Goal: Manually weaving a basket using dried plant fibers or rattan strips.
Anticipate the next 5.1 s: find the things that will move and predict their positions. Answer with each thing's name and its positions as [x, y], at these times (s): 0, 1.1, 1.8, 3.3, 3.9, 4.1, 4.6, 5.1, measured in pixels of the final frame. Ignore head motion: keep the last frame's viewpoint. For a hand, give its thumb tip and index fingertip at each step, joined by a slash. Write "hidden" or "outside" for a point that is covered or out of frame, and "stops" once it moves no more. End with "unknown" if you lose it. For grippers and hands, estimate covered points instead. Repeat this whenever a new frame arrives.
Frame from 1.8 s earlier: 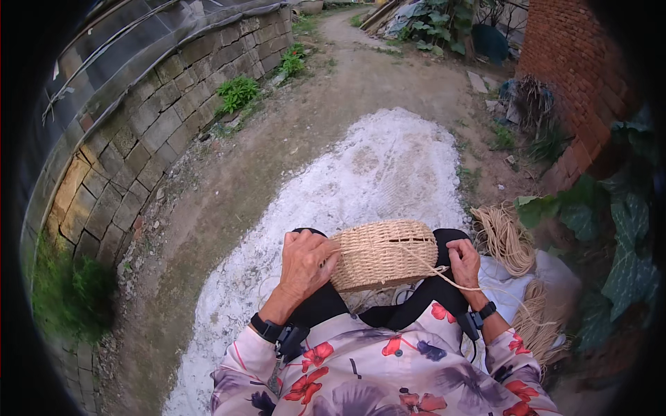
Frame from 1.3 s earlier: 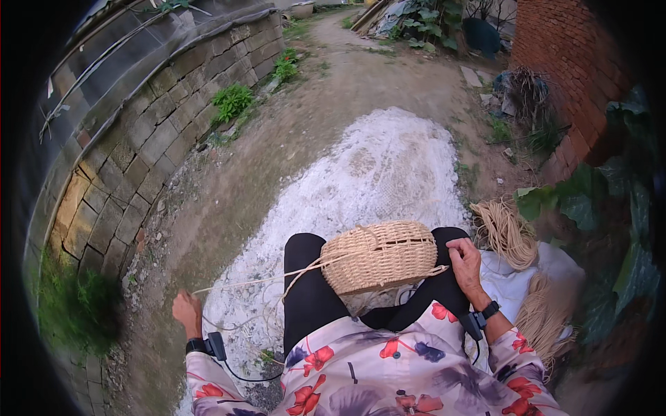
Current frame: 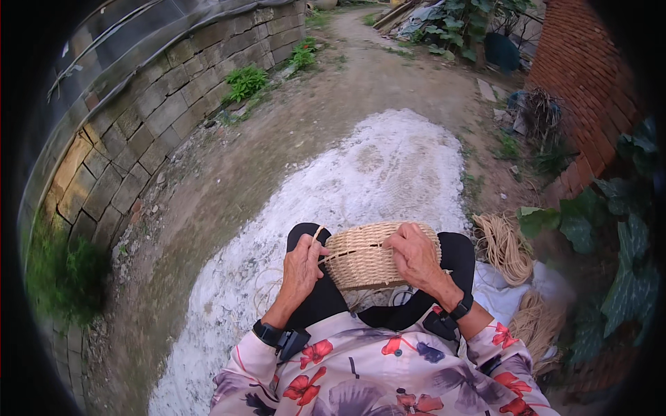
fiber weaving cord: [333, 256] [307, 277] [420, 317] [376, 317] [412, 309] [407, 311] [407, 308] [379, 287]
left hand: [313, 240]/[316, 249] [385, 265]/[384, 265] [394, 282]/[398, 269] [395, 269]/[398, 266] [396, 268]/[398, 265] [394, 270]/[391, 267] [392, 272]/[392, 263] [373, 254]/[372, 253]
right hand: [399, 249]/[390, 246] [430, 270]/[433, 265] [438, 269]/[435, 272] [407, 274]/[404, 270] [407, 271]/[403, 273] [404, 273]/[404, 275] [406, 272]/[406, 276] [402, 268]/[392, 266]

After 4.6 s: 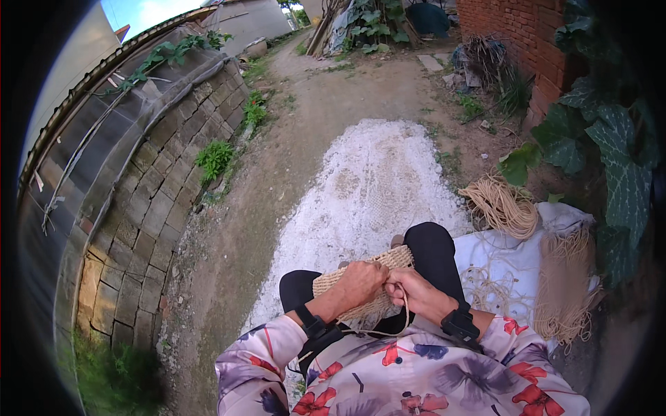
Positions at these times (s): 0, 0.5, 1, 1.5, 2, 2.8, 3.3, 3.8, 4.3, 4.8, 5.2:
fiber weaving cord: [405, 312] [357, 306] [383, 330] [385, 331] [386, 333] [383, 328] [302, 295] [357, 291] [294, 307] [386, 274] [298, 320]
left hand: [380, 285]/[376, 277] [340, 280]/[340, 280] [352, 294]/[351, 291] [356, 293]/[355, 291] [358, 293]/[357, 291] [357, 286]/[353, 284] [254, 307]/[251, 306] [326, 298]/[319, 292] [202, 328]/[199, 332] [343, 304]/[339, 300] [221, 344]/[219, 345]
right hand: [389, 281]/[390, 285] [372, 282]/[364, 284] [391, 284]/[392, 283] [386, 286]/[388, 284] [375, 287]/[373, 285] [374, 285]/[369, 272] [430, 248]/[427, 241] [412, 274]/[415, 270] [426, 262]/[425, 262] [427, 257]/[423, 257] [424, 267]/[420, 265]

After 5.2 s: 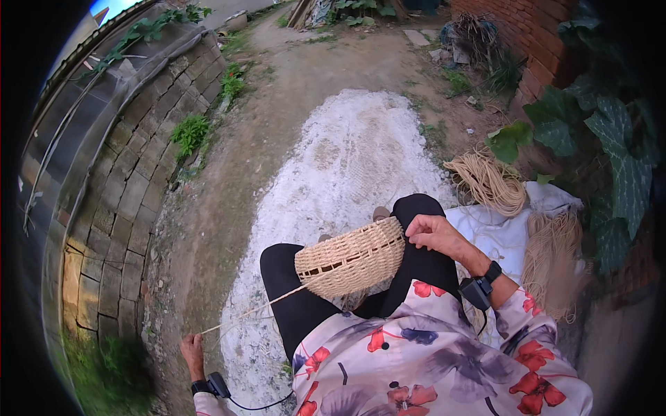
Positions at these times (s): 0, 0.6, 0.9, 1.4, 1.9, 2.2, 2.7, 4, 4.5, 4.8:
woven straw basket: [351, 257] [347, 259] [344, 261] [325, 274] [343, 262] [349, 261] stops
fiber weaving cord: [279, 298] [318, 277] [314, 277] [311, 264] [342, 297] [349, 297] [364, 305] [347, 296] [310, 277] [311, 279]
left hand: [202, 329]/[201, 331] [305, 290]/[298, 284] [293, 290]/[292, 283] [306, 269]/[303, 255] [322, 272]/[322, 267] [331, 270]/[332, 264] [335, 271]/[336, 265] [298, 274]/[297, 273] [280, 277]/[274, 270] [282, 288]/[275, 283]
right hand: [413, 242]/[408, 240] [393, 250]/[380, 249] [378, 249]/[365, 246] [324, 274]/[315, 264] [344, 261]/[348, 259] [353, 262]/[357, 260] [356, 266]/[359, 264] [402, 217]/[400, 209] [403, 241]/[394, 237] [396, 248]/[380, 246]

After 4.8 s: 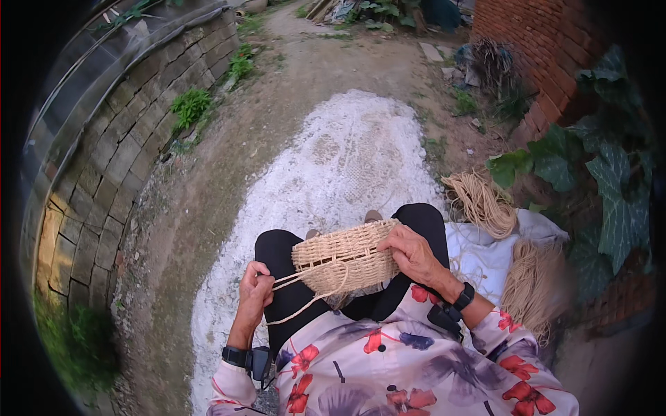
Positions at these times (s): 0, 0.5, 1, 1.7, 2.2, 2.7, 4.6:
fiber weaving cord: [305, 272] [306, 273] [307, 275] [290, 259] [260, 286] [353, 251] [364, 270]
left hand: [274, 278]/[267, 272] [279, 283]/[276, 287] [280, 279]/[280, 279] [254, 245]/[250, 244] [175, 313]/[166, 313] [304, 282]/[298, 268] [376, 281]/[381, 269]
right hand: [396, 252]/[382, 248] [368, 256]/[367, 253] [362, 261]/[364, 256] [400, 233]/[397, 233] [424, 224]/[421, 225] [420, 221]/[419, 223] [399, 210]/[400, 207]

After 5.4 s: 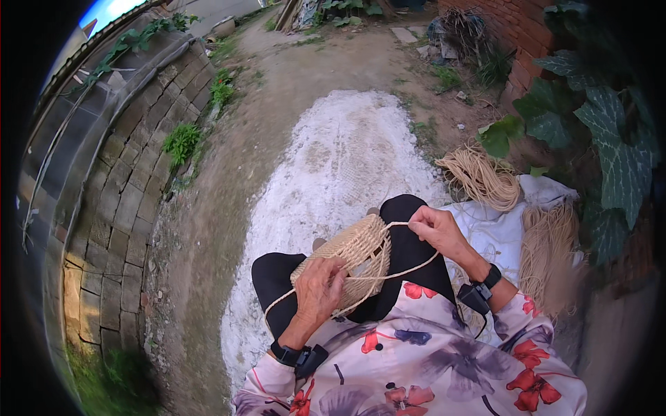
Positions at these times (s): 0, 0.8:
fiber weaving cord: [401, 272] [377, 289]
left hand: [349, 277]/[347, 265] [353, 270]/[356, 244]
right hand: [414, 221]/[413, 223] [383, 255]/[389, 254]

